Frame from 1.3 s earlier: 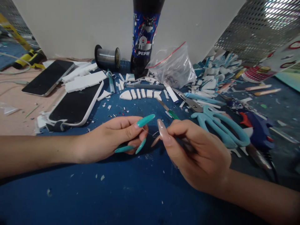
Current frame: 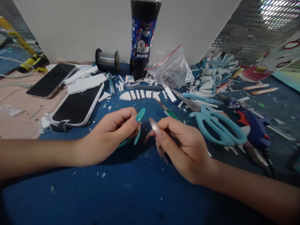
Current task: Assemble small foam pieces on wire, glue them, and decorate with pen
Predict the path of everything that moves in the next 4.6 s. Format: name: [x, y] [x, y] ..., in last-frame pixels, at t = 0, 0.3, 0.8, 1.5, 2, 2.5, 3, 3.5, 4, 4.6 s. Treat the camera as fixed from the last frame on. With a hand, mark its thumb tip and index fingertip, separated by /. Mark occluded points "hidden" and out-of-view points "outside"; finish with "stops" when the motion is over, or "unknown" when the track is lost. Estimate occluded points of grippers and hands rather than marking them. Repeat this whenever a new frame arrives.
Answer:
thin wire strand with tiny beads: [147, 129] [144, 130] [153, 137] [154, 139] [158, 139] [158, 140] [158, 141] [159, 139] [156, 137] [148, 126]
left hand: [141, 117]/[132, 133] [140, 114]/[127, 132] [136, 114]/[128, 130] [135, 116]/[127, 129] [130, 104]/[127, 119] [142, 121]/[134, 121] [133, 123]/[129, 124] [142, 114]/[133, 127] [143, 114]/[136, 127] [144, 115]/[137, 129]
right hand: [153, 129]/[155, 141] [150, 125]/[151, 140] [174, 112]/[147, 124] [153, 128]/[154, 133] [151, 122]/[154, 131] [156, 112]/[160, 126] [156, 113]/[161, 126] [160, 115]/[162, 129] [154, 123]/[156, 136] [154, 125]/[162, 144]

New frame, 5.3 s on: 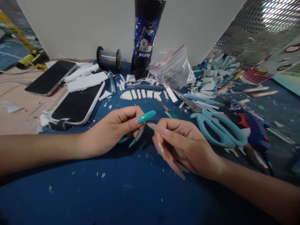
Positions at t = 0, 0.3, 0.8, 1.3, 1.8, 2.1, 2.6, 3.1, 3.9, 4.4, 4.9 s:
thin wire strand with tiny beads: [148, 126] [148, 126] [147, 126] [147, 127] [147, 124] [149, 127] [152, 132] [154, 139] [157, 138] [153, 134] [154, 135]
left hand: [146, 118]/[139, 130] [146, 116]/[139, 130] [147, 118]/[139, 131] [148, 119]/[138, 133] [146, 117]/[141, 132] [148, 121]/[140, 137] [144, 108]/[131, 124] [145, 118]/[134, 126] [125, 147]/[119, 156] [116, 103]/[112, 110] [124, 107]/[124, 109]
right hand: [157, 125]/[162, 146] [156, 126]/[163, 145] [156, 127]/[163, 147] [153, 127]/[159, 148] [152, 124]/[156, 138] [152, 123]/[152, 136] [161, 114]/[147, 127] [154, 122]/[155, 137] [159, 111]/[160, 124] [157, 110]/[159, 122] [157, 112]/[158, 125]

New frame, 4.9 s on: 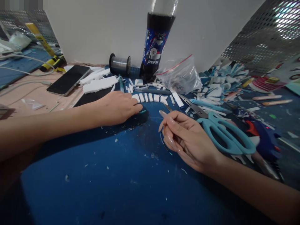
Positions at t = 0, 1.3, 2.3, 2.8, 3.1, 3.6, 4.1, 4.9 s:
thin wire strand with tiny beads: [161, 136] [165, 140] [164, 141] [164, 141] [164, 141] [164, 141] [163, 141] [165, 157]
left hand: [132, 109]/[131, 111] [152, 119]/[148, 130] [153, 122]/[150, 132] [153, 122]/[149, 133] [153, 122]/[149, 133] [154, 121]/[149, 132] [155, 121]/[149, 135] [146, 119]/[140, 127]
right hand: [164, 115]/[165, 127] [174, 126]/[172, 135] [169, 125]/[170, 135] [169, 125]/[170, 135] [168, 125]/[169, 135] [169, 125]/[170, 135] [166, 126]/[168, 135] [162, 123]/[156, 126]

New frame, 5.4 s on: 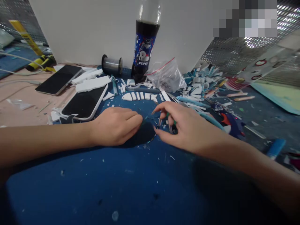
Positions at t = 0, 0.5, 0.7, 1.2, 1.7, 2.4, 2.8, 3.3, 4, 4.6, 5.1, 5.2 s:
thin wire strand with tiny beads: [152, 136] [149, 132] [148, 132] [147, 132] [153, 129] [153, 131] [153, 130] [153, 130] [150, 134] [148, 145] [163, 141] [163, 141]
left hand: [139, 123]/[132, 129] [139, 144]/[129, 151] [140, 147]/[130, 153] [139, 149]/[134, 153] [139, 139]/[131, 145] [140, 142]/[132, 148] [139, 142]/[132, 148] [138, 145]/[130, 150] [145, 125]/[137, 132] [142, 119]/[138, 126] [150, 126]/[143, 124] [150, 128]/[145, 125]
right hand: [155, 127]/[154, 115] [159, 145]/[156, 133] [156, 142]/[155, 133] [154, 141]/[155, 129] [152, 139]/[151, 121] [153, 138]/[147, 132] [152, 137]/[147, 130] [152, 137]/[147, 130] [150, 124]/[149, 136] [139, 169]/[143, 170] [172, 106]/[168, 120] [170, 107]/[168, 120]

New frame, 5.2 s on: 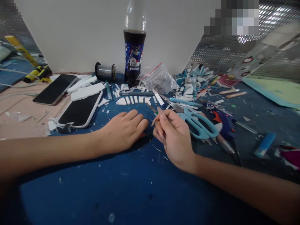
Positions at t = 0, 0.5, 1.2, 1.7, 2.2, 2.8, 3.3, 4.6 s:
thin wire strand with tiny beads: [153, 144] [156, 146] [143, 131] [141, 132] [141, 132] [140, 133] [140, 135] hidden
left hand: [143, 130]/[139, 128] [141, 131]/[139, 137] [137, 122]/[133, 133] [140, 123]/[133, 134] [142, 123]/[134, 135] [145, 123]/[135, 136] [140, 127]/[132, 141] [138, 145]/[132, 154]
right hand: [158, 110]/[157, 123] [161, 112]/[160, 124] [147, 127]/[153, 140] [143, 128]/[152, 140] [142, 128]/[151, 140] [141, 130]/[151, 143] [138, 135]/[147, 144] [139, 139]/[147, 151]

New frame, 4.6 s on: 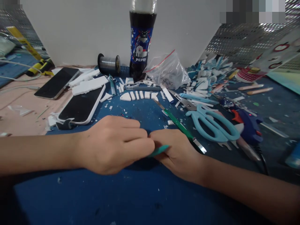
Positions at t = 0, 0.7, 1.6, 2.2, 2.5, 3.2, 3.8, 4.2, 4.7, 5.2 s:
thin wire strand with tiny beads: hidden [147, 139] [148, 139] [146, 137] [147, 138] [148, 138] [149, 139] [151, 138] [147, 132] [147, 132]
left hand: [145, 148]/[137, 158] [147, 114]/[134, 125] [119, 97]/[112, 102] [113, 106]/[107, 108] [120, 111]/[117, 113] [120, 114]/[118, 117] [123, 111]/[117, 114] [141, 112]/[131, 129] [142, 114]/[131, 132] [143, 112]/[133, 133]
right hand: [145, 141]/[154, 154] [156, 116]/[144, 121] [152, 109]/[153, 125] [152, 108]/[154, 123] [152, 109]/[155, 123] [152, 109]/[156, 124] [155, 109]/[155, 125] [158, 124]/[153, 137] [152, 126]/[155, 146] [151, 126]/[153, 145]

